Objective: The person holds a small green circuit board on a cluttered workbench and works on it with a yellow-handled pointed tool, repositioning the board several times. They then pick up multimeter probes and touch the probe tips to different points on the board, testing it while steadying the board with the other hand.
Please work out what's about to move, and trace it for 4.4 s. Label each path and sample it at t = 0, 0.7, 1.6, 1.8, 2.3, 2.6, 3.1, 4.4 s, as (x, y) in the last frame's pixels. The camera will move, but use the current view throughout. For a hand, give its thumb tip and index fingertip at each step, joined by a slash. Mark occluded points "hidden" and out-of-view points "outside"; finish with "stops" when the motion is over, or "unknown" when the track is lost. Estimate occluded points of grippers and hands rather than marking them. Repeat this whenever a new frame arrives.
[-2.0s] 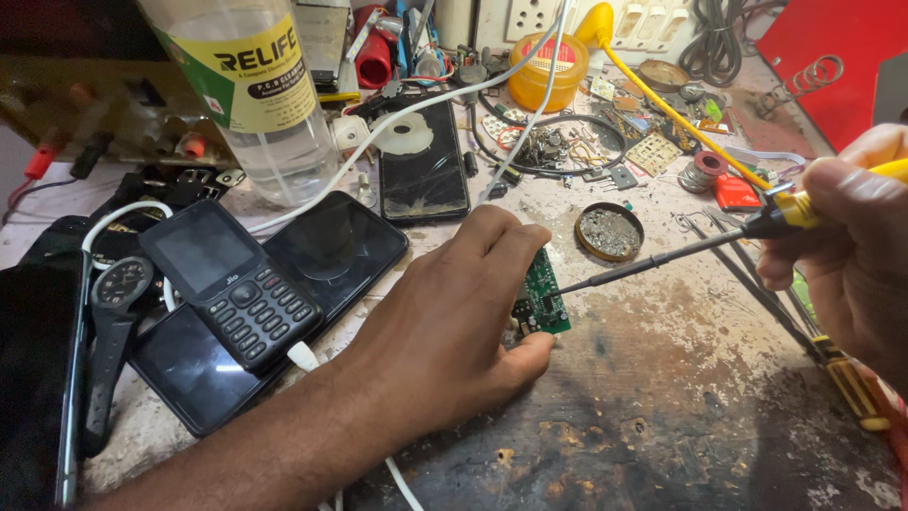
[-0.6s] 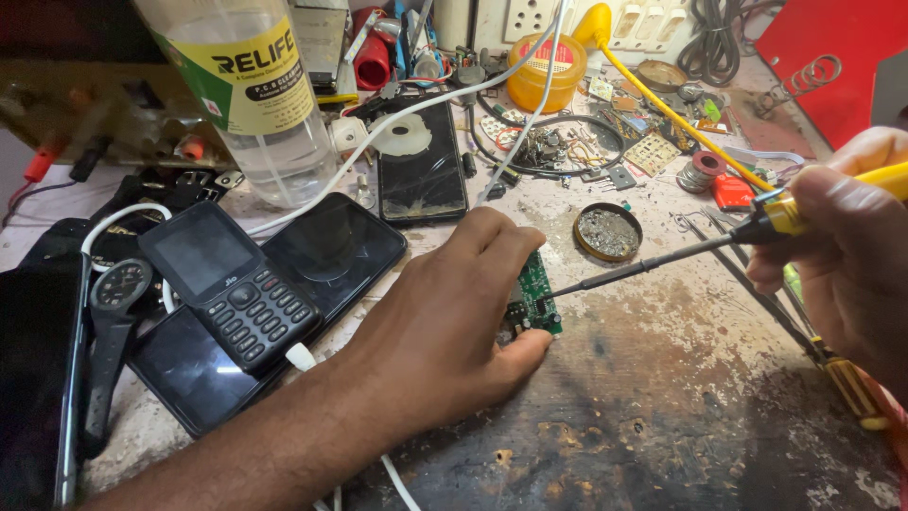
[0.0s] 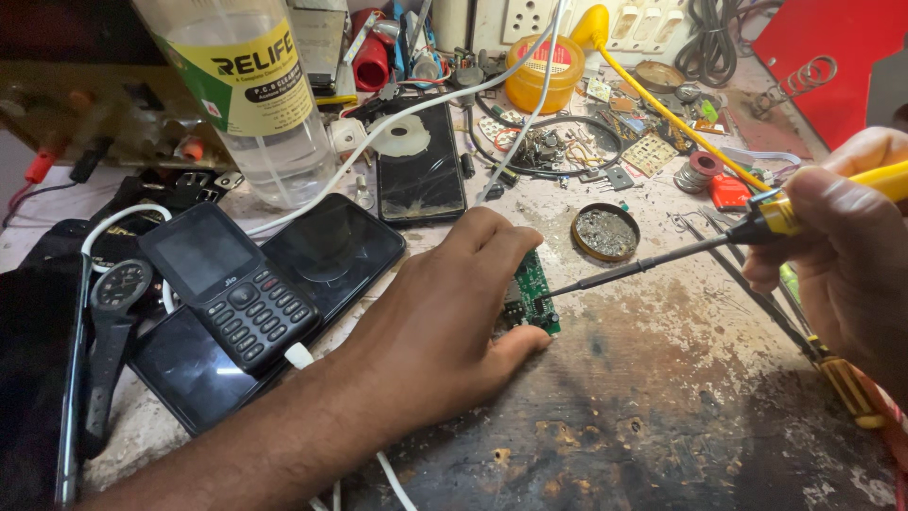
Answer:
right hand: (809, 178)/(814, 200) (812, 182)/(815, 198) (813, 186)/(815, 200) (814, 182)/(815, 199) (823, 181)/(820, 199) (819, 182)/(821, 202) (814, 182)/(818, 203) (828, 187)/(826, 199)

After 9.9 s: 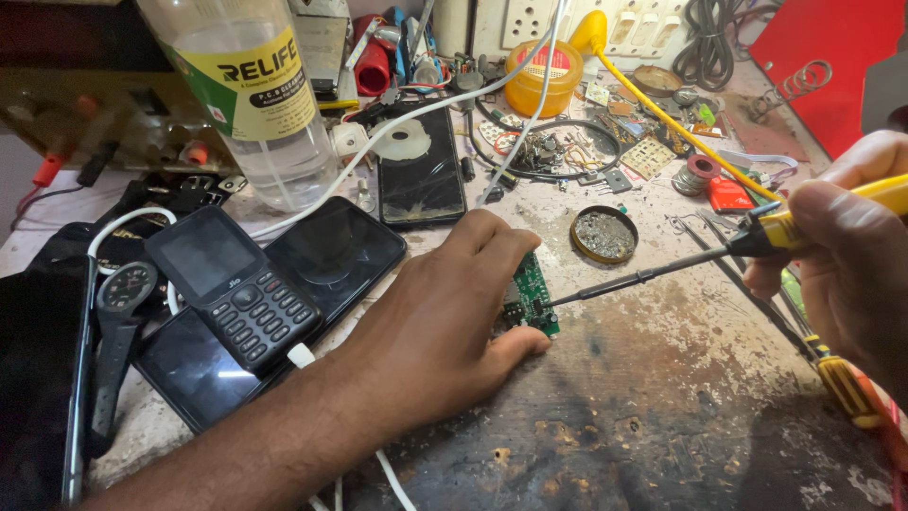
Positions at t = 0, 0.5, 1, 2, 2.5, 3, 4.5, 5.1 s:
yellow-handled soldering iron: (753, 238) (751, 241) (767, 227) (799, 212) (798, 205) (797, 209) (770, 228) (764, 233)
left hand: (539, 348)/(528, 242) (540, 348)/(528, 242) (534, 347)/(525, 242) (544, 345)/(535, 232) (530, 346)/(529, 238) (534, 347)/(523, 241) (539, 345)/(547, 232) (541, 345)/(544, 232)
right hand: (816, 195)/(821, 216) (822, 195)/(829, 223) (840, 186)/(841, 205) (874, 175)/(865, 205) (878, 168)/(843, 214) (869, 164)/(842, 203) (839, 183)/(827, 211) (832, 189)/(825, 217)

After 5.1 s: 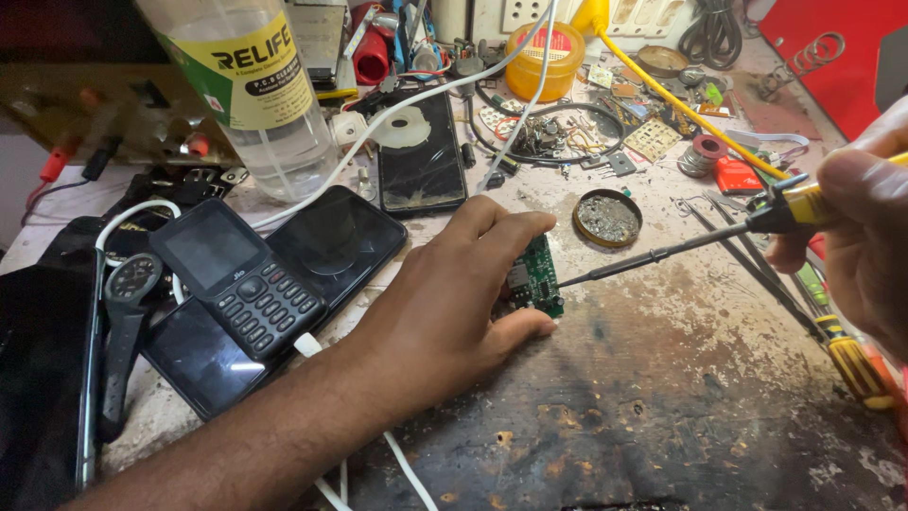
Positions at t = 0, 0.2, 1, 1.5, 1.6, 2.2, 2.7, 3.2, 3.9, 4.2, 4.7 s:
small green circuit board: (535, 278) (535, 278) (526, 291) (526, 289) (527, 289) (524, 298) (537, 326) (542, 313) (534, 308) (533, 303) (555, 284)
yellow-handled soldering iron: (775, 216) (768, 219) (794, 210) (779, 256) (780, 255) (821, 197) (781, 166) (800, 165) (810, 157) (804, 187) (783, 201)
left hand: (545, 332)/(547, 219) (545, 332)/(547, 219) (557, 353)/(491, 263) (555, 347)/(513, 252) (554, 347)/(511, 257) (572, 356)/(474, 278) (541, 403)/(532, 275) (563, 375)/(520, 264) (538, 376)/(529, 253) (536, 373)/(524, 257) (566, 352)/(527, 246)
right hand: (845, 168)/(839, 197) (838, 168)/(833, 190) (859, 162)/(831, 188) (861, 211)/(827, 235) (859, 211)/(825, 233) (854, 161)/(825, 188) (847, 127)/(822, 152) (864, 124)/(828, 166) (861, 138)/(824, 181) (882, 161)/(832, 207) (872, 147)/(843, 203)

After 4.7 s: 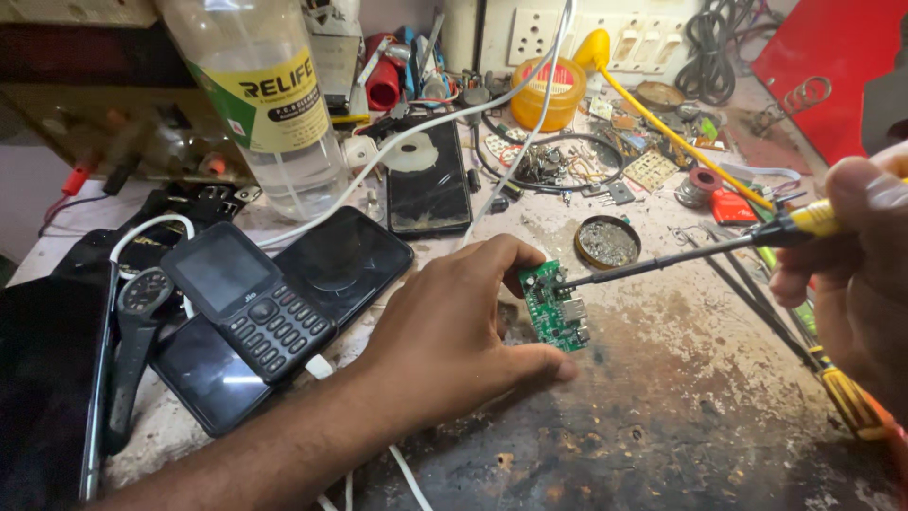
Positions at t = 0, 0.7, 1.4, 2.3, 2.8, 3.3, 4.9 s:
small green circuit board: (555, 307) (547, 310) (547, 310) (547, 309) (546, 309) (546, 309) (555, 330)
yellow-handled soldering iron: (777, 231) (762, 238) (753, 246) (761, 244) (752, 248) (760, 244) outside
left hand: (566, 374)/(528, 268) (558, 380)/(529, 266) (562, 382)/(527, 269) (562, 383)/(531, 263) (560, 382)/(527, 267) (562, 384)/(531, 264) (570, 394)/(537, 282)
right hand: (861, 183)/(836, 235) (850, 184)/(833, 213) (825, 188)/(826, 203) (836, 189)/(830, 209) (829, 197)/(828, 211) (841, 196)/(832, 216) outside

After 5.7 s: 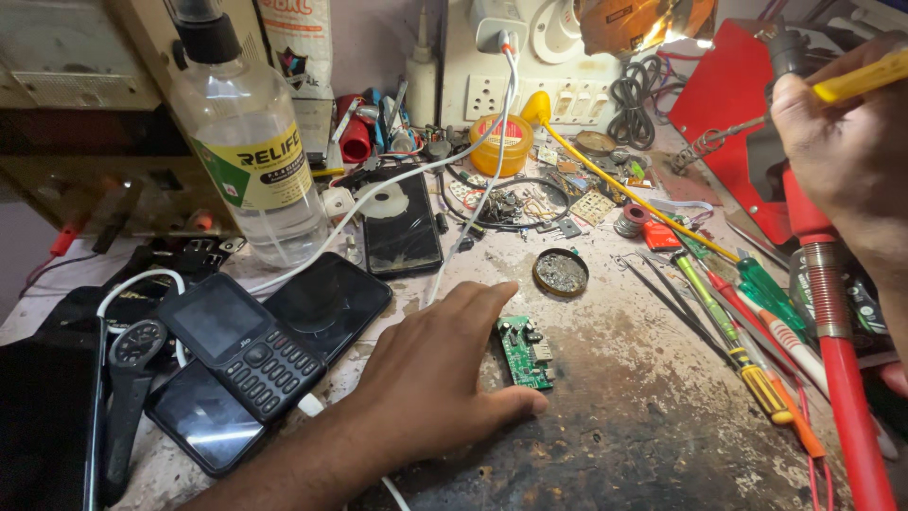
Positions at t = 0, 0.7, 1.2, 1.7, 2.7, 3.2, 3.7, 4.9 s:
yellow-handled soldering iron: (816, 97) (742, 146) stops
red multimeter probe: (738, 307) (738, 307) (738, 307) (727, 302) (812, 342) (523, 245) (546, 228) (410, 202)
orange multimeter probe: (776, 383) (776, 383) (776, 383) (776, 383) (826, 438) (539, 354) (536, 316) (628, 260)
left hand: (535, 406)/(506, 283) (524, 386)/(517, 270) (530, 392)/(513, 264) (528, 391)/(512, 263) (556, 372)/(526, 230) (516, 329)/(545, 281) (507, 314)/(533, 279) (433, 187)/(408, 156)
right hand: (802, 104)/(821, 107) (752, 296)/(764, 274) (745, 307)/(739, 290) (735, 325)/(746, 300) (823, 448)/(810, 392) (562, 305)/(563, 273) (545, 323)/(536, 247) (591, 283)/(606, 230)

